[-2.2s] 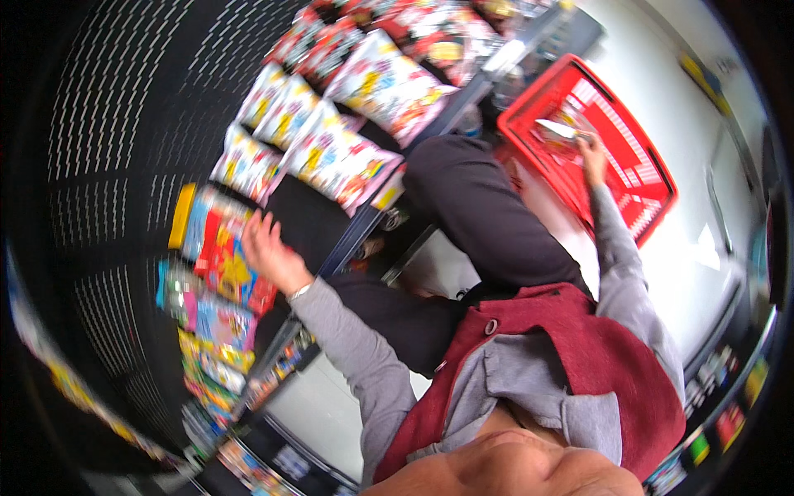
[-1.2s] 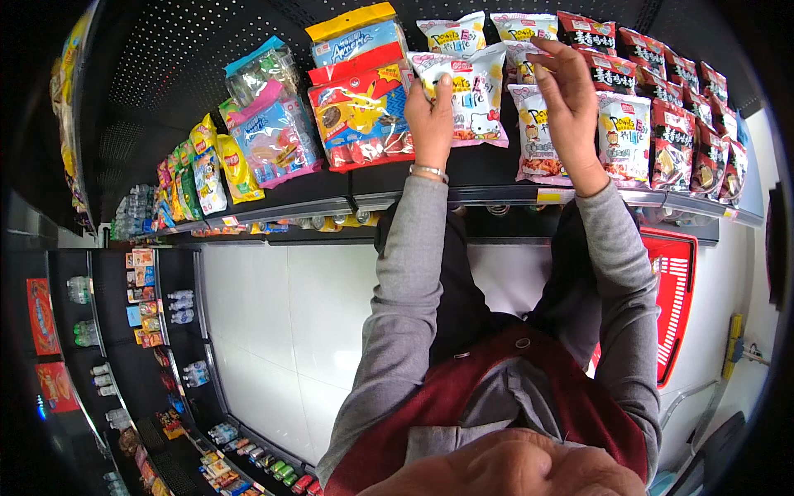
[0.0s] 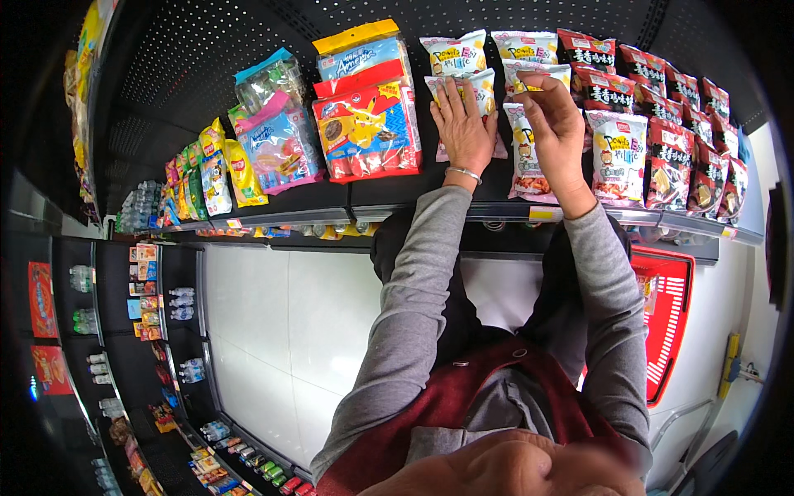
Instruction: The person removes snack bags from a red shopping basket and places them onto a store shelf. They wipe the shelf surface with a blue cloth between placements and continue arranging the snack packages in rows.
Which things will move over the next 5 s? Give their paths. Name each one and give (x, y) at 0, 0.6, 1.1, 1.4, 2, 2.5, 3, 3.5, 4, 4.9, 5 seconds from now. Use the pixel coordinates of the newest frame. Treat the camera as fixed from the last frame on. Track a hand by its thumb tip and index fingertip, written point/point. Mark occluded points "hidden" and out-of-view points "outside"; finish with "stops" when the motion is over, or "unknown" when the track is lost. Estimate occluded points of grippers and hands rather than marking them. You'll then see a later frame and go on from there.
white and pink Hello Kitty snack bag: (646, 295) (646, 295) (646, 295) (654, 294) (648, 295) (640, 206) (458, 155) (468, 152) stops
left hand: (495, 113)/(465, 82) (478, 106)/(459, 77) (406, 111)/(395, 99) (400, 112)/(393, 103) (406, 118)/(399, 108) (401, 118)/(401, 111) (396, 125)/(395, 119) (469, 138)/(455, 109) (486, 146)/(474, 112) (508, 293)/(512, 266) (487, 326)/(501, 306)
right hand: (524, 100)/(526, 81) (621, 258)/(631, 244) (626, 306)/(633, 313) (634, 299)/(633, 302) (640, 310)/(637, 308) (676, 209)/(683, 188) (477, 135)/(502, 111) (530, 122)/(551, 87) (552, 149)/(567, 115) (589, 341)/(595, 341) (590, 339)/(594, 340)

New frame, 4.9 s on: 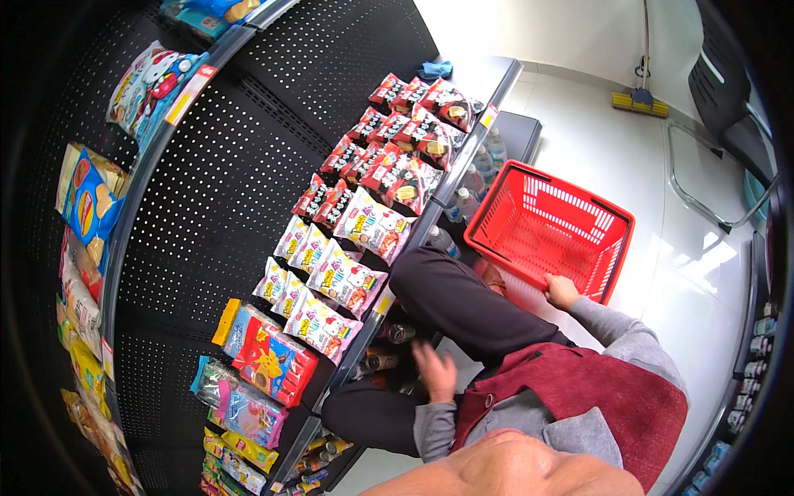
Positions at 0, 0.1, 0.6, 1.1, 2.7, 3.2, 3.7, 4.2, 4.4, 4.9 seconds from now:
red shopping basket: (550, 232) (550, 232) (553, 238) (571, 225) (522, 336) (517, 333) (489, 345) stops
red Pikachu snack bag: (273, 362) (273, 362) (273, 362) (273, 362) (273, 362) (273, 362) (285, 348) (286, 351) (280, 357) (269, 362)
left hand: (449, 353)/(429, 340) (481, 380)/(475, 361) (504, 386)/(504, 385) (507, 374)/(505, 376) (440, 440)/(434, 430) (316, 421)/(317, 408) (277, 376)/(269, 374) (270, 374)/(279, 368) (273, 372)/(280, 364) (264, 388)/(263, 379)
right hand: (545, 291)/(549, 283) (544, 289)/(548, 284) (556, 298)/(552, 290) (564, 276)/(562, 267) (511, 387)/(514, 387) (511, 382)/(511, 381) (290, 493)/(288, 495) (257, 433)/(247, 422) (265, 346)/(257, 324) (269, 349)/(271, 321)

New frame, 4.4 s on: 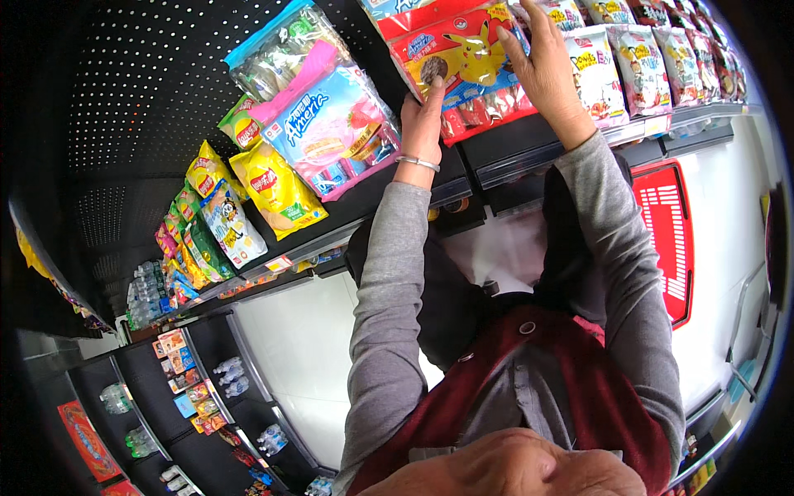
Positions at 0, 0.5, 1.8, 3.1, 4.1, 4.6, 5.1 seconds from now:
red shopping basket: (655, 242) (655, 242) (655, 242) (655, 242) (656, 260) (691, 230) (689, 227)
red Pikachu snack bag: (465, 64) (443, 60) (647, 225) (684, 203) stops
yellow and blue wafer bag: outside outside outside (427, 12) stops
left hand: (437, 78)/(436, 77) (418, 92)/(409, 79) (385, 84)/(406, 80) (403, 60)/(401, 58) (436, 81)/(389, 80) (468, 120)/(440, 97) (474, 125)/(441, 103)
right hand: (504, 32)/outside (490, 41)/(513, 12) (658, 240)/(660, 245) (469, 97)/(470, 55) (613, 277)/(622, 274) (666, 249)/(666, 258) (661, 255)/(664, 261)

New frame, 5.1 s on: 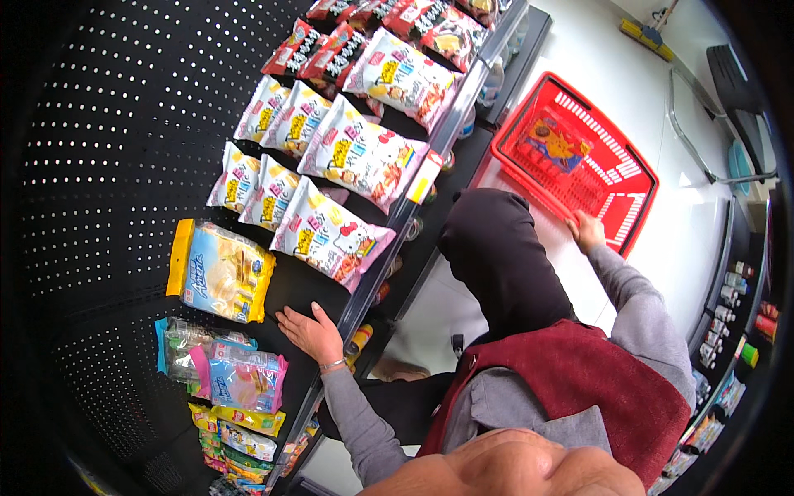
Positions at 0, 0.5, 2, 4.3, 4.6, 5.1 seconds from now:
blue cloth: hidden hidden hidden hidden (330, 336) (358, 307)
left hand: (312, 304)/(283, 306) (316, 291)/(289, 300) (309, 277)/(287, 291) (306, 303)/(283, 307) (306, 341)/(295, 338) (342, 385)/(316, 369)
right hand: (565, 219)/(575, 218) (567, 216)/(575, 210) (510, 159)/(503, 147) outside (300, 334)/(255, 325) (419, 323)/(413, 326)

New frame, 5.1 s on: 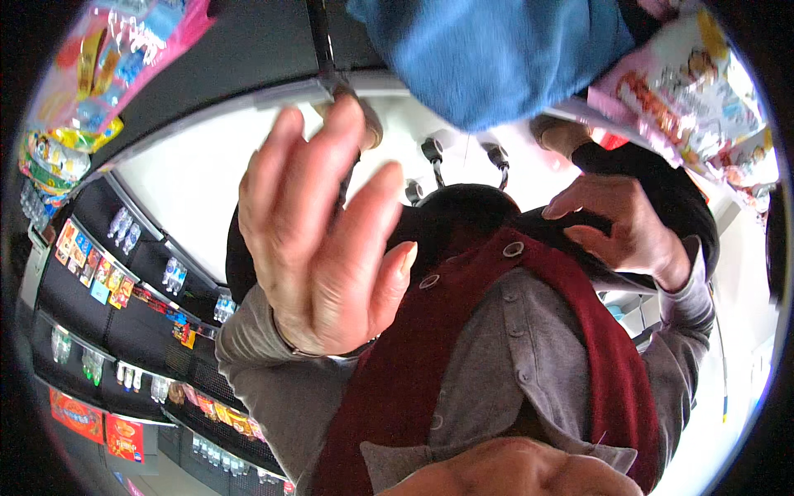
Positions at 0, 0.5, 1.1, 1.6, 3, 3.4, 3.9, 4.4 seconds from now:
left hand: (408, 242)/(376, 143) (363, 177)/(343, 80) (402, 247)/(400, 187) (409, 117)/outside unknown
right hand: (571, 230)/(559, 216) (556, 264)/(551, 241) (541, 286)/(538, 267) (522, 193)/(501, 169) unknown

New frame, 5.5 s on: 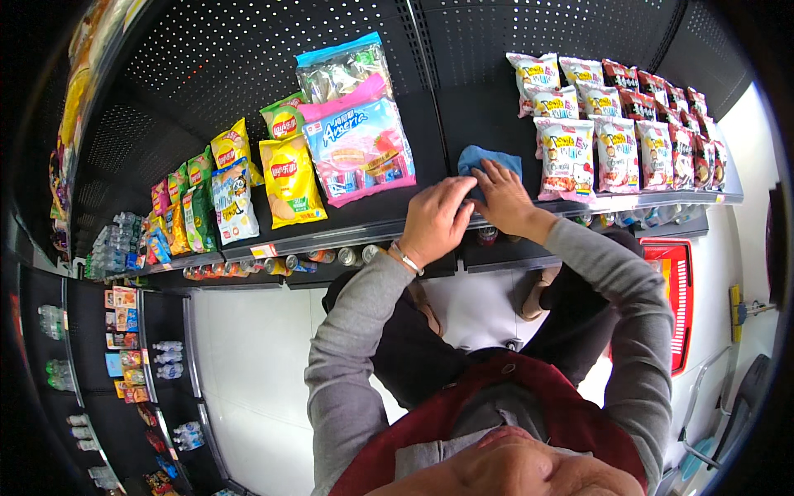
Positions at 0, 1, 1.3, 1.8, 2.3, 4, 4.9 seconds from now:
blue cloth: (489, 170) (438, 115) (441, 142) (499, 149) (450, 178) (239, 215) hidden
left hand: (469, 204)/(473, 181) (492, 254)/(507, 232) (480, 236)/(485, 217) (422, 180)/(419, 165) (365, 161)/(360, 150) (335, 166)/(329, 161) (314, 230)/(313, 226)
right hand: (472, 203)/(478, 170) (416, 129)/(420, 106) (423, 159)/(422, 133) (477, 159)/(487, 131) (455, 189)/(447, 173) (336, 184)/(324, 174) (629, 307)/(643, 305)

